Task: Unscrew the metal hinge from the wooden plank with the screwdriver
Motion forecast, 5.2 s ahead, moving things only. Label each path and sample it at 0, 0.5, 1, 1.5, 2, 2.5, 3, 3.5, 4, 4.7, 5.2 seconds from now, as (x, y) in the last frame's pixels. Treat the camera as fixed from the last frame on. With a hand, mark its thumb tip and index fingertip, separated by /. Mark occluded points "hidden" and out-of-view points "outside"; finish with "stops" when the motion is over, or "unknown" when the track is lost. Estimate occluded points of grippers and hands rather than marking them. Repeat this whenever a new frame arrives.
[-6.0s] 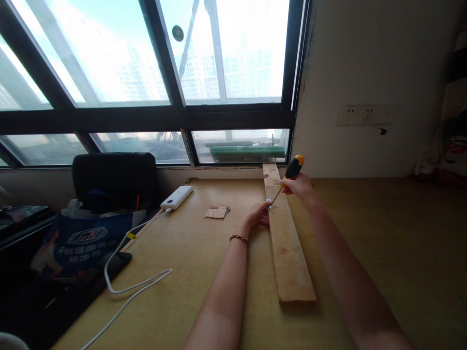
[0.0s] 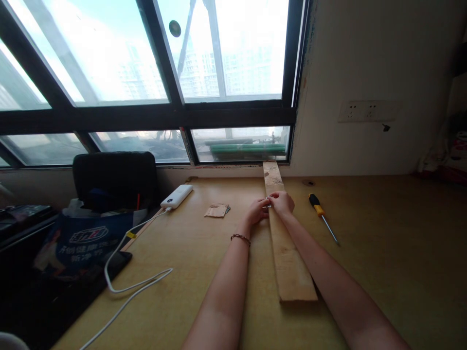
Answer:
small metal hinge: (268, 200) (268, 200) (267, 199) (255, 199) (217, 210) (212, 208) (212, 211) (217, 216) stops
small metal screw: (269, 198) (269, 197) (281, 191) (323, 221) (318, 221) (310, 220) (305, 221) (304, 222) (281, 239) (284, 245) (274, 239)
left hand: (271, 201)/(273, 201) (272, 201)/(273, 203) (269, 197)/(268, 201) (257, 197)/(259, 196) (217, 206)/(219, 202) (214, 207)/(212, 208) (214, 209)/(212, 210) (214, 206)/(208, 206) (280, 240)/(281, 236) (284, 253)/(284, 248) (276, 244)/(275, 242)
right hand: (269, 197)/(270, 197) (269, 196)/(269, 196) (279, 185)/(280, 188) (324, 215)/(325, 216) (317, 216)/(318, 217) (311, 217)/(311, 218) (305, 220)/(306, 220) (304, 220)/(305, 220) (285, 241)/(286, 240) (282, 246)/(288, 244) (282, 245)/(282, 240)

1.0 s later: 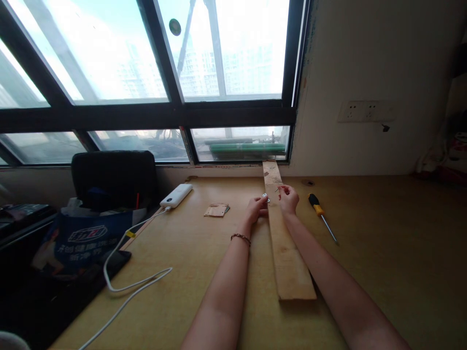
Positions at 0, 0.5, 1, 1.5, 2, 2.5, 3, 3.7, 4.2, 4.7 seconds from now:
small metal hinge: (266, 198) (254, 198) (216, 209) (212, 208) (212, 211) (217, 215) stops
small metal screw: (280, 191) (322, 221) (318, 221) (310, 220) (304, 221) (304, 222) (280, 239) (284, 245) (274, 238) (282, 248)
left hand: (268, 197)/(268, 201) (257, 196)/(259, 196) (217, 206)/(219, 202) (213, 206)/(211, 207) (214, 208)/(211, 210) (214, 206)/(207, 206) (280, 240)/(281, 236) (284, 253)/(283, 247) (276, 244)/(274, 242) (283, 251)/(283, 246)
right hand: (279, 185)/(279, 188) (324, 215)/(325, 216) (317, 215)/(317, 217) (310, 216)/(311, 218) (305, 219)/(306, 220) (304, 220)/(305, 220) (284, 240)/(285, 240) (282, 245)/(288, 243) (282, 244)/(282, 240) (282, 241)/(283, 244)

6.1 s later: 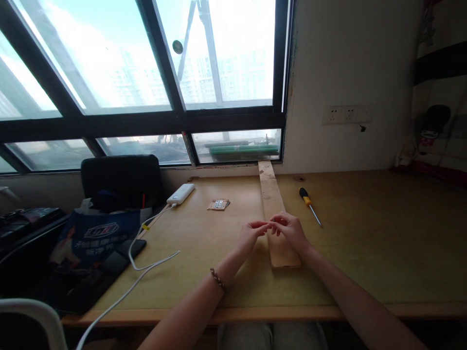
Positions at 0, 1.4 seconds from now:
left hand: (271, 226)/(272, 225) (230, 206)/(230, 207)

